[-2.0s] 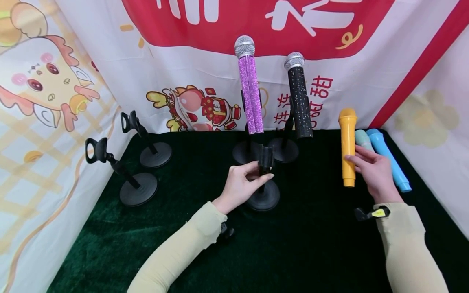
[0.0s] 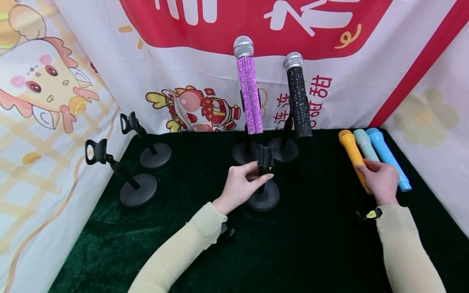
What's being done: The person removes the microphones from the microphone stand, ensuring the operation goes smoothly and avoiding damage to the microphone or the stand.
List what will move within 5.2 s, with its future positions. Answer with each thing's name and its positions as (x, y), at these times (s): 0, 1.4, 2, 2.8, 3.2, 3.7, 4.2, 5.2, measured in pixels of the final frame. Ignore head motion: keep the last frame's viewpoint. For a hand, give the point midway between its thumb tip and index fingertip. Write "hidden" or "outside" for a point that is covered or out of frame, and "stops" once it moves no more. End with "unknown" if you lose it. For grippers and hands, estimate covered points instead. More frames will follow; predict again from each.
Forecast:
black microphone stand: (264, 179) (234, 163) (200, 150) (182, 138) stops
left hand: (266, 171) (235, 150) (200, 139) (181, 127) (179, 124) (177, 127) (176, 141) (207, 154)
right hand: (356, 161) (363, 158) (335, 148) (289, 151) (267, 145) (252, 131) (246, 125) (246, 125)

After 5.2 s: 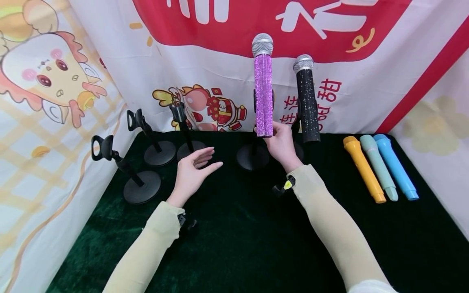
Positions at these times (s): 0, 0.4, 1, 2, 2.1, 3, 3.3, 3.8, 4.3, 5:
purple glitter microphone: (263, 86) (275, 87) (271, 111) (263, 133) (263, 133) (263, 134) (263, 132) (263, 129) (267, 116) (265, 112)
black microphone stand: (256, 141) (259, 146) (261, 164) (258, 178) stops
left hand: (213, 154) (223, 156) (240, 167) (251, 172) (252, 170) (255, 170) (255, 171) (255, 170) (259, 171) (260, 171)
right hand: (253, 127) (259, 130) (261, 152) (268, 149) (272, 139) (259, 122) (259, 121) (260, 117) (266, 106) (263, 103)

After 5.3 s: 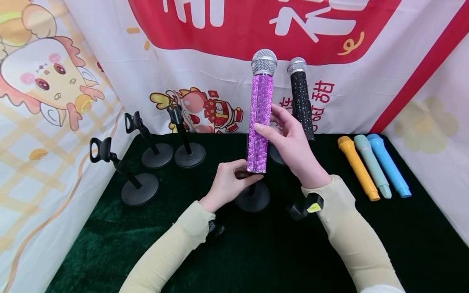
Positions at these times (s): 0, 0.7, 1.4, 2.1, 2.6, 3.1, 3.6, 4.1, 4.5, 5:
purple glitter microphone: (260, 112) (260, 110) (261, 105) (264, 97) (263, 90) (264, 87) (265, 84) (268, 80) (277, 78) (287, 82)
right hand: (257, 113) (256, 115) (257, 108) (260, 100) (260, 94) (261, 91) (261, 87) (264, 82) (272, 80) (283, 84)

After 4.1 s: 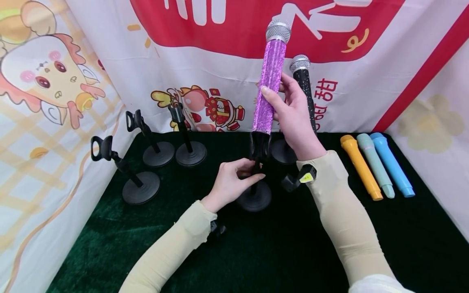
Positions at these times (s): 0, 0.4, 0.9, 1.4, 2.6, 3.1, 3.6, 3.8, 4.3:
purple glitter microphone: (270, 78) (280, 76) (292, 80) (306, 86) (351, 109) (348, 128) (345, 144) (344, 148) (343, 161)
right hand: (266, 80) (275, 78) (286, 82) (299, 88) (344, 111) (344, 127) (342, 142) (341, 147) (339, 159)

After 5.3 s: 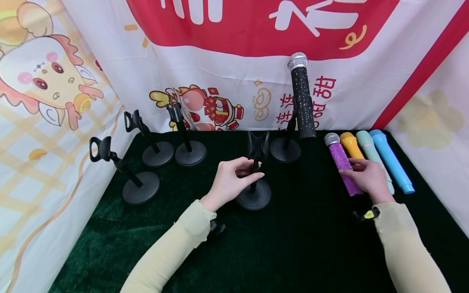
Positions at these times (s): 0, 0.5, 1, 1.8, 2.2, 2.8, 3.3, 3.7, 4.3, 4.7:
right hand: (340, 164) (342, 158) (349, 130) (275, 149) (256, 148) (253, 151) (254, 153) stops

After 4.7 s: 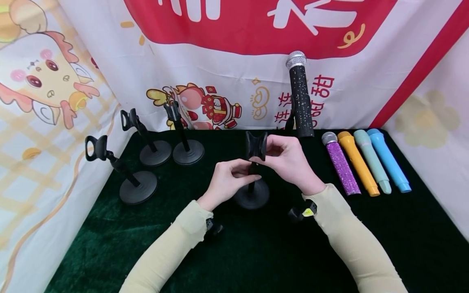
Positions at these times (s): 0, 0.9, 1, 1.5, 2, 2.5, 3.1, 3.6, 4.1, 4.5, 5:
black microphone stand: (253, 170) (253, 171) (253, 171) (253, 172) (253, 174) (253, 174) (253, 174) (253, 174) (241, 170) (200, 164) (172, 165)
left hand: (252, 170) (253, 170) (253, 170) (253, 172) (253, 173) (253, 172) (253, 171) (253, 171) (241, 165) (199, 156) (171, 156)
right hand: (251, 154) (251, 157) (251, 158) (251, 160) (250, 163) (248, 162) (263, 157) (280, 148) (289, 132) (284, 121) (284, 119)

